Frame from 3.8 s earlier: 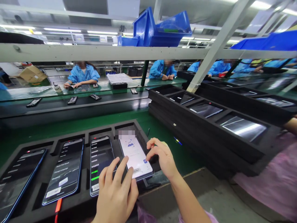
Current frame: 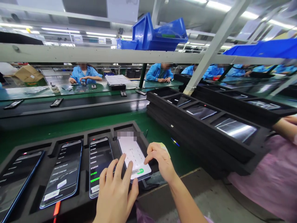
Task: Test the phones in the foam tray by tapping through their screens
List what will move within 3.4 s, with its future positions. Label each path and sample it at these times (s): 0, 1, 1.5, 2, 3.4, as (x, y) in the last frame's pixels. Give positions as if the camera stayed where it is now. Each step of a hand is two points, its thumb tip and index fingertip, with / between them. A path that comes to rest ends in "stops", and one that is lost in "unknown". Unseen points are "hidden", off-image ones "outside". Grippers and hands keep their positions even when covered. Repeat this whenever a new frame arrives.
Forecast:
right hand: (151, 150)/(143, 167) (148, 151)/(137, 163) (151, 152)/(145, 168) (149, 148)/(139, 157) (154, 150)/(144, 164)

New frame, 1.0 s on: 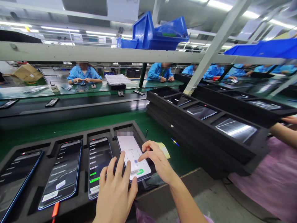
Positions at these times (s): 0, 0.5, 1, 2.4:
left hand: (131, 175)/(130, 163) (132, 177)/(133, 166) (133, 178)/(134, 167) (131, 177)/(133, 170)
right hand: (147, 151)/(137, 163) (151, 153)/(145, 169) (149, 148)/(139, 158) (154, 150)/(144, 164)

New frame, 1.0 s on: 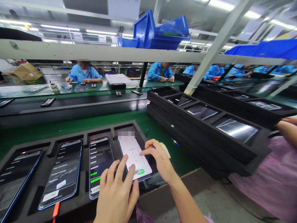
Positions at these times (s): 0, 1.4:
right hand: (150, 148)/(140, 158) (155, 150)/(145, 165)

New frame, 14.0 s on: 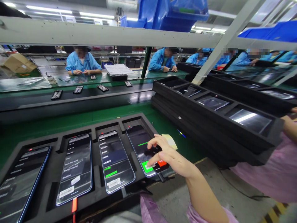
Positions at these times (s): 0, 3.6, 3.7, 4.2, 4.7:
black foam tray holding four phones: (96, 165) (92, 168) (93, 169) (96, 172) (97, 171)
right hand: (158, 151)/(147, 166) (113, 150)/(108, 154) (116, 153)/(111, 153) (125, 163)/(121, 168) (113, 151)/(112, 150)

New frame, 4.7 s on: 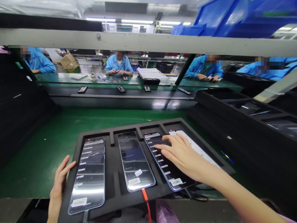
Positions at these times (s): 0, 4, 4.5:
black foam tray holding four phones: (145, 162) (140, 159) (140, 159)
left hand: (62, 177)/(73, 163) (58, 190)/(81, 165) (52, 204)/(77, 170)

